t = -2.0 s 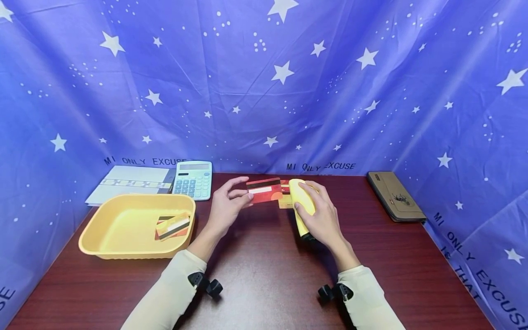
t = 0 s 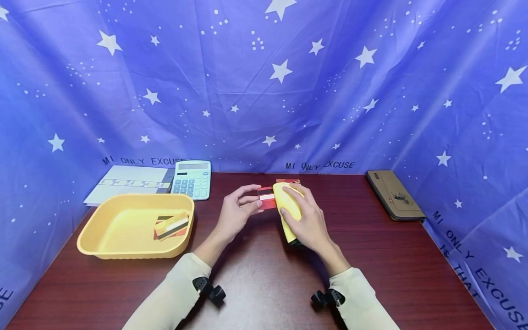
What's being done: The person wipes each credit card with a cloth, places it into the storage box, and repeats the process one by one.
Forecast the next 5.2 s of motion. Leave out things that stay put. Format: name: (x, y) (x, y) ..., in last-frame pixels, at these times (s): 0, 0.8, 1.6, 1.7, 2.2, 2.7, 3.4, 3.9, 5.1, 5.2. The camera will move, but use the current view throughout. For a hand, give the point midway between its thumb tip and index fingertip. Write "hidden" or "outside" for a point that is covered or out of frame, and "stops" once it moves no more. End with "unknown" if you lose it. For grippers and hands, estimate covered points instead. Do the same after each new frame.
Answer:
yellow and black wiping block: (288, 212) (280, 217) (297, 207) (299, 206) (302, 205) stops
red credit card: (271, 197) (263, 201) (274, 199) (273, 198) (260, 187) (211, 179) (169, 200) (170, 210) (171, 221) (173, 226)
left hand: (265, 196) (267, 198) (265, 197) (263, 196) (248, 185) (198, 176) (156, 196) (156, 204) stops
right hand: (286, 200) (276, 206) (296, 194) (298, 194) (302, 192) stops

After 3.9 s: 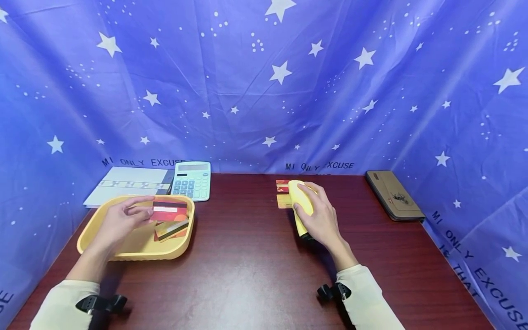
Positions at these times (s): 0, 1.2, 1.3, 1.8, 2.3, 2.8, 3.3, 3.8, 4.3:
yellow and black wiping block: (301, 207) (303, 206) (303, 207) (313, 201) (321, 199) stops
red credit card: (170, 211) (172, 222) (173, 227) stops
left hand: (156, 205) (155, 208) (156, 207) (202, 205) (253, 200) (270, 199) (283, 199) stops
right hand: (301, 195) (302, 195) (304, 194) (313, 189) (321, 187) stops

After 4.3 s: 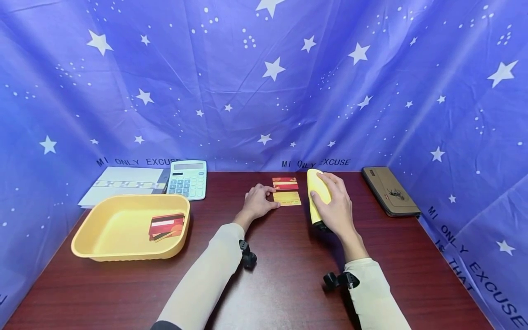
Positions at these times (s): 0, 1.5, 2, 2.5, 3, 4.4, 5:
yellow and black wiping block: (318, 196) (313, 198) (311, 197) (300, 201) (293, 204) (281, 211) (277, 215)
yellow credit card: (287, 198) (278, 195) (265, 193) (256, 188) (259, 193) (262, 196) (259, 198)
left hand: (282, 198) (271, 194) (257, 192) (248, 188) (252, 192) (262, 195) (263, 197)
right hand: (319, 184) (315, 185) (312, 184) (300, 189) (293, 192) (279, 199) (272, 203)

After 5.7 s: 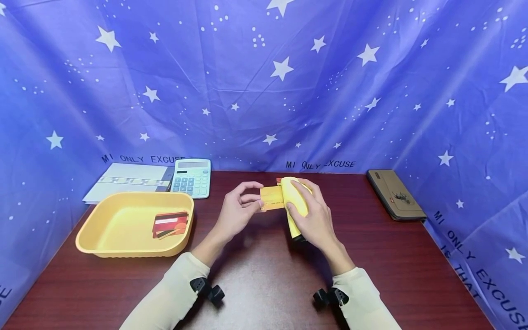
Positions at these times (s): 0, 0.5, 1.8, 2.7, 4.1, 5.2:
yellow and black wiping block: (295, 207) (303, 204) (304, 203) (303, 204) (298, 207) (288, 212)
right hand: (293, 193) (302, 191) (304, 191) (303, 192) (297, 194) (286, 200)

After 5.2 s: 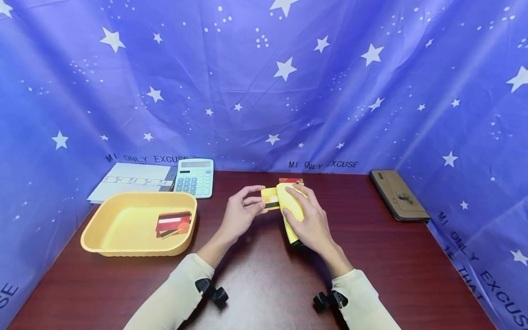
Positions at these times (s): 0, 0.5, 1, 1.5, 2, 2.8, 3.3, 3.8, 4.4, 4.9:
yellow and black wiping block: (290, 213) (285, 216) (282, 217) (292, 213) (300, 208) (304, 206) stops
yellow credit card: (271, 199) (268, 201) (266, 201) (272, 199) (274, 197) (250, 181) (210, 180) (180, 191) (171, 212) (172, 215)
left hand: (268, 197) (271, 198) (270, 198) (268, 197) (266, 195) (237, 179) (194, 179) (166, 189) (156, 206) (159, 209)
right hand: (288, 201) (282, 204) (279, 207) (291, 199) (299, 195) (304, 193) stops

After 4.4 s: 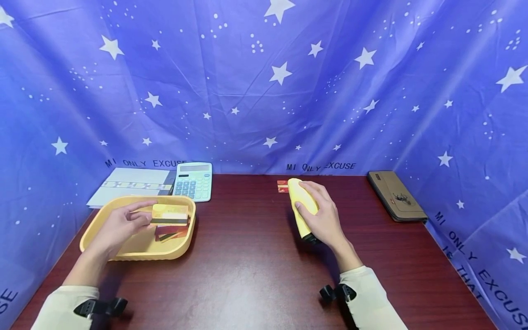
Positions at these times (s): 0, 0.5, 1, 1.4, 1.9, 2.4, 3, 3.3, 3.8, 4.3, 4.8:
yellow and black wiping block: (303, 208) (303, 208) (303, 209) (304, 208) (313, 202) (321, 200) stops
yellow credit card: (170, 215) (170, 218) (170, 222) (173, 230) stops
red credit card: (284, 186) (284, 186) (284, 186) (284, 186) (284, 186) (284, 186) (284, 186) (284, 186) (284, 186) (296, 182) (295, 180)
left hand: (155, 209) (157, 212) (158, 214) (162, 214) (200, 193) (241, 181) (267, 185) (276, 188) (284, 184) stops
right hand: (302, 195) (301, 195) (302, 195) (303, 195) (313, 189) (322, 187) stops

